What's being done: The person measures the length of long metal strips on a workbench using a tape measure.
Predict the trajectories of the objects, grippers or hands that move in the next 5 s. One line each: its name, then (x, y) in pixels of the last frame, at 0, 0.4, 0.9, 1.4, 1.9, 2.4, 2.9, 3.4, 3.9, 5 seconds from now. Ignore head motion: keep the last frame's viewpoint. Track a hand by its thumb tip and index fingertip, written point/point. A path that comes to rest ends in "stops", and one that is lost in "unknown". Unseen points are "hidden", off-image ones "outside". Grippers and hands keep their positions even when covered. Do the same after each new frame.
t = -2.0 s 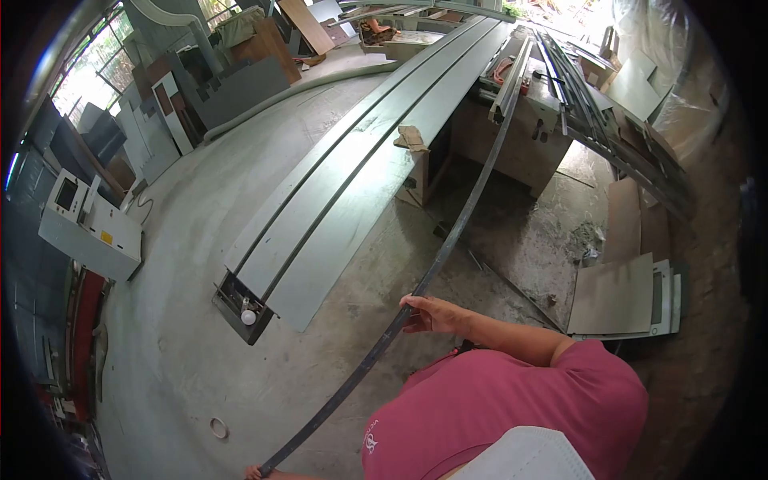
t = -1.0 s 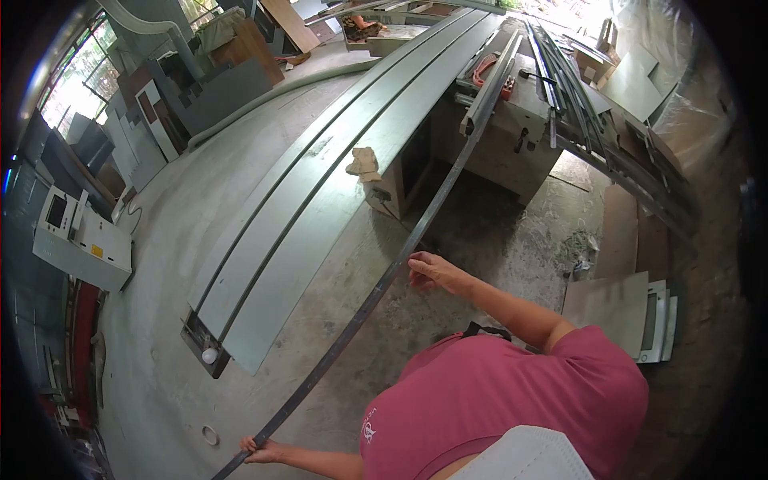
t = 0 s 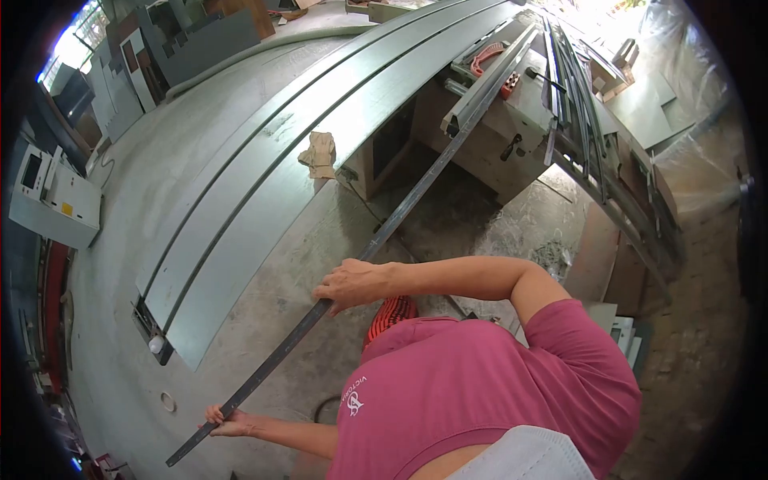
long shiny dark metal strip: (382, 238) (414, 212) (432, 175) (445, 152) (447, 159) (451, 151) (439, 162) (441, 165) (446, 162) (467, 128)
left hand: (200, 424)/(212, 421) (212, 423)/(226, 421) (228, 384)/(246, 381) (256, 353)/(246, 345) (288, 345)/(275, 334) (334, 308)/(314, 299) (276, 432)/(273, 426) (227, 417)/(225, 404) (232, 416)/(235, 403) (259, 351)/(266, 340)
right hand: (333, 317)/(323, 295) (365, 292)/(360, 271) (394, 236)/(389, 222) (422, 197)/(413, 186) (410, 227)/(372, 210) (408, 227)/(400, 218) (413, 214)/(404, 206) (415, 209)/(407, 198) (426, 210)/(417, 198) (450, 166)/(440, 156)

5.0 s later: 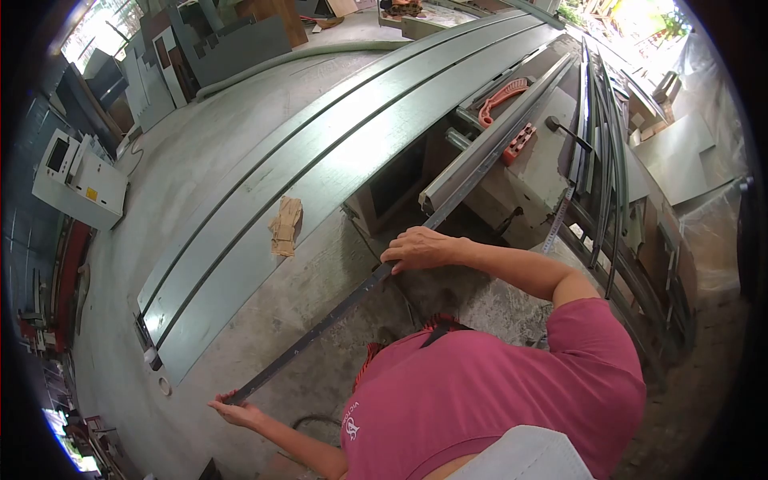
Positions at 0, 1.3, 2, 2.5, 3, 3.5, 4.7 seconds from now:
long shiny dark metal strip: (433, 221) (472, 181) (482, 174) (494, 159) (505, 147) (510, 138) (517, 131)
left hand: (208, 404)/(218, 393) (269, 375)/(278, 365) (312, 339)/(322, 327) (345, 301)/(355, 293) (378, 270)/(388, 263) (414, 238)/(419, 233) (451, 227)/(429, 226)
right hand: (396, 274)/(388, 259) (454, 207)/(457, 199) (464, 160)/(479, 163) (481, 140)/(499, 142) (494, 128)/(510, 132) (506, 114)/(522, 118) (519, 107)/(531, 110)

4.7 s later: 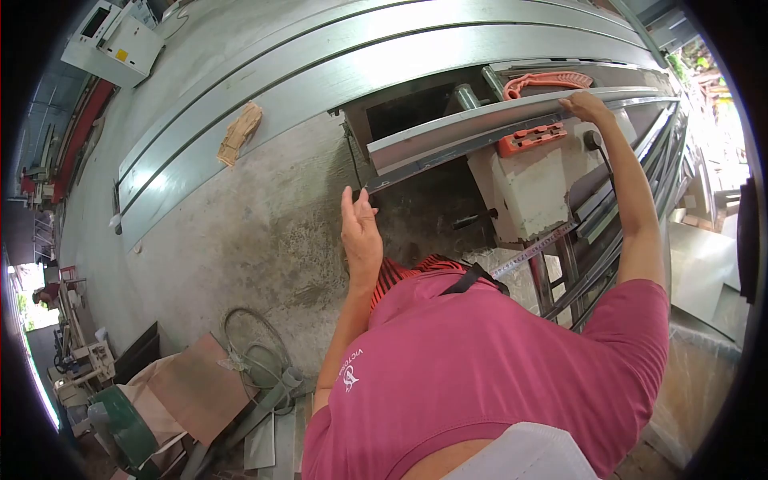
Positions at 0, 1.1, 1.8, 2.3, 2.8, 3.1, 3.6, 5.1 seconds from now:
long shiny dark metal strip: (530, 124) (570, 111) (610, 99) (626, 106) (645, 123) (660, 169) (655, 186) hidden
long matte gray metal strip: hidden hidden hidden hidden hidden (674, 199) (674, 199) (579, 171)
left hand: (364, 202)/(348, 187) (473, 163)/(455, 144) (527, 112)/(512, 111) (455, 118)/(457, 119) (376, 132)/(388, 132) (392, 131)/(405, 130) (427, 138)/(433, 138) (419, 203)/(444, 189)
right hand: (560, 100)/(574, 111) (591, 106)/(596, 97) (577, 122)/(569, 109) (591, 120)/(590, 111) (629, 138)/(626, 130) (647, 197)/(644, 190) (632, 230)/(641, 219) (414, 372)/(427, 366)

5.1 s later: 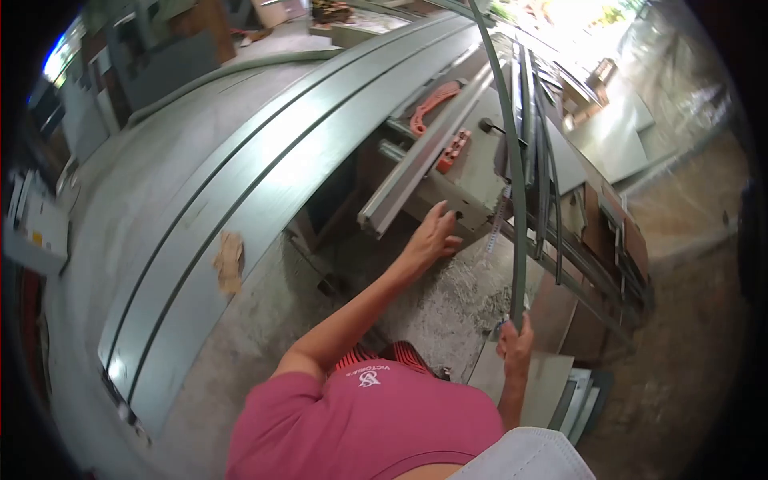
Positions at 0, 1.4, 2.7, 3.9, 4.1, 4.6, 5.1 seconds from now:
long matte gray metal strip: (512, 144) outside (216, 447) (227, 452) (229, 450) (242, 431) (259, 407)
left hand: (448, 212)/(444, 204) (230, 479)/(220, 472) outside/(201, 472) outside/(206, 464) (212, 478)/(209, 462) (218, 465)/(217, 449) (229, 452)/(228, 436)
right hand: (507, 321)/(508, 314) outside/(294, 479) (238, 421)/(238, 417) (261, 438)/(229, 431) (264, 435)/(233, 427) (275, 418)/(244, 410) (292, 395)/(259, 390)

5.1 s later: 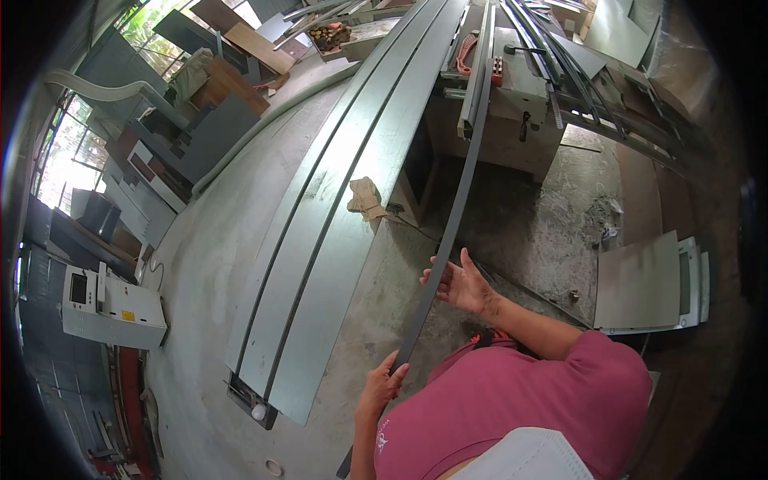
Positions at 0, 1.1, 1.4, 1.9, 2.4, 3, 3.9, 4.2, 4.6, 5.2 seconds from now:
long matte gray metal strip: (448, 244) (462, 208) (462, 192) (468, 168) (475, 134) (479, 111) (488, 92) (487, 93) (485, 99) (484, 100)
left hand: (408, 365)/(403, 353) (429, 326)/(422, 316) (428, 312)/(423, 304) (437, 280)/(432, 276) (448, 239)/(441, 238) (457, 211)/(449, 209) (484, 168)/(470, 170) (486, 161)/(471, 166) (414, 236)/(394, 244) (413, 260)/(427, 271)
right hand: (468, 247)/(435, 261) (482, 210)/(452, 224) (481, 199)/(452, 213) (487, 173)/(459, 186) (492, 146)/(466, 156) (454, 192)/(439, 175) (485, 165)/(479, 156) (487, 158)/(479, 149) (486, 151)/(477, 140) (488, 137)/(477, 126)

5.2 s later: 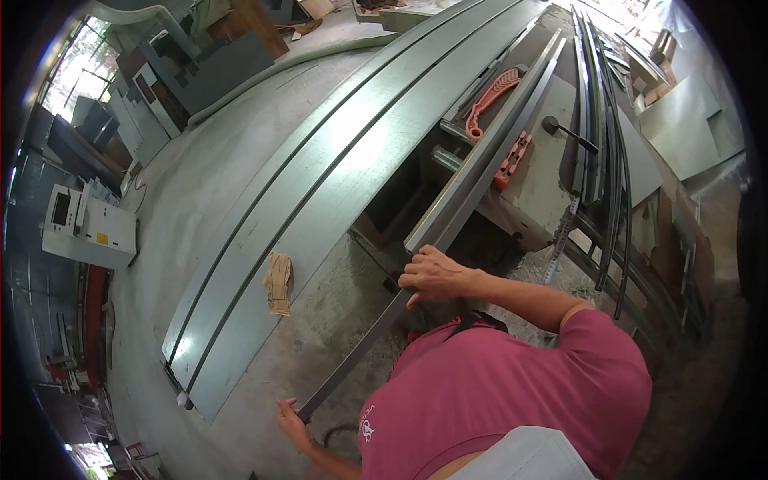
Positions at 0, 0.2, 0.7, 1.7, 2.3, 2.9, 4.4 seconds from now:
long matte gray metal strip: (454, 228) (464, 214) (472, 202) (493, 175) (505, 157) (513, 152) (523, 128)
left hand: (278, 399)/(294, 401) (294, 382)/(310, 388) (308, 372)/(322, 374) (354, 328)/(355, 322) (377, 301)/(368, 296) (409, 314)/(393, 307) (456, 253)/(448, 252)
right hand: (412, 307)/(409, 284) (430, 283)/(428, 258) (441, 267)/(440, 245) (466, 202)/(480, 191) (477, 176)/(493, 160) (486, 164)/(501, 152) (515, 129)/(523, 124)

